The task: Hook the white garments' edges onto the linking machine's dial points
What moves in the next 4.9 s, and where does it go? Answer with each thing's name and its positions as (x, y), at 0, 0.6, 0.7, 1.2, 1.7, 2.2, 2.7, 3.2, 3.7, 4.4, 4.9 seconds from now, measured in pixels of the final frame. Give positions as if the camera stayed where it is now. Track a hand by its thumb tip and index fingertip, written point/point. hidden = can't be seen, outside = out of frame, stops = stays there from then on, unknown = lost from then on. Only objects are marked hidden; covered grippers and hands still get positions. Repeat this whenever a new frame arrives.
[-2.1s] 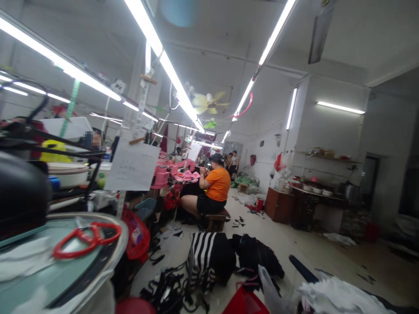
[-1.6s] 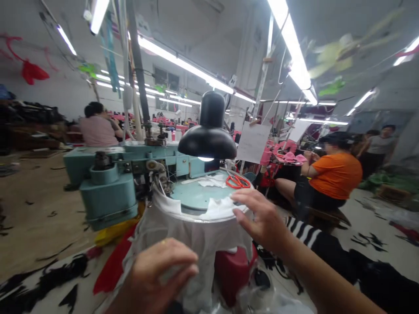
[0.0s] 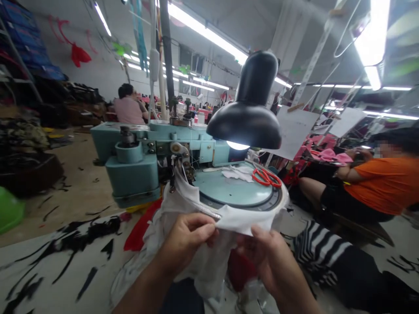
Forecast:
left hand: (218, 228)/(216, 234) (214, 223)/(213, 230) (214, 221)/(212, 230) (217, 220)/(213, 227) (212, 218)/(212, 223) (211, 219)/(208, 224) (211, 218)/(209, 222) (213, 218)/(210, 222) (209, 218)/(212, 216) (211, 219)/(215, 217) (217, 220)/(219, 217)
right hand: (251, 226)/(243, 225) (238, 226)/(236, 224) (238, 225)/(236, 223) (235, 223)/(234, 220) (244, 223)/(240, 227) (244, 223)/(241, 228) (244, 222)/(241, 227) (244, 221)/(240, 228) (257, 226)/(254, 240) (263, 224)/(258, 233) (269, 220)/(264, 232)

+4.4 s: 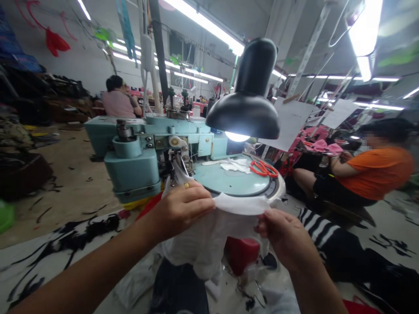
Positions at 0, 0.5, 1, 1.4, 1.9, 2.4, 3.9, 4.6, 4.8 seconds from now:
white garment: (208, 235) (212, 235) (216, 237) (219, 238) (222, 239) (224, 239) (238, 239) (241, 239) (240, 226)
left hand: (213, 209)/(217, 206) (219, 209)/(221, 206) (227, 213)/(228, 209) (231, 213)/(234, 210) (236, 213)/(239, 209) (236, 214)/(240, 211) (248, 212)/(251, 210) (252, 209)/(254, 210) (252, 204)/(253, 196)
right hand: (262, 210)/(257, 219) (268, 207)/(263, 218) (266, 210)/(266, 218) (271, 206)/(268, 211) (272, 208)/(268, 211) (269, 209)/(265, 213) (264, 208)/(260, 211) (260, 208)/(256, 213) (259, 208)/(255, 213)

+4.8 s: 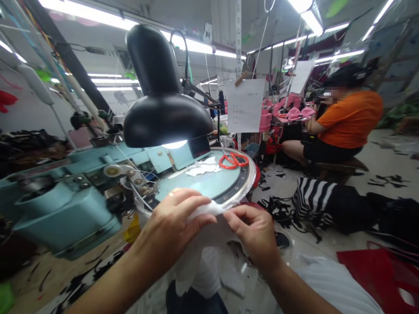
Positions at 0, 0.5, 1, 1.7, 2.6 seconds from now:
white garment: (203, 244) (202, 247) (200, 255) (206, 253) (202, 253)
left hand: (213, 213)/(213, 203) (216, 206)/(218, 210) (216, 207)/(217, 210) (211, 215)/(220, 210) (206, 222)/(210, 221)
right hand: (225, 213)/(223, 219) (222, 219)/(222, 218) (219, 221)/(219, 222) (221, 218)/(222, 224) (219, 218)/(218, 226)

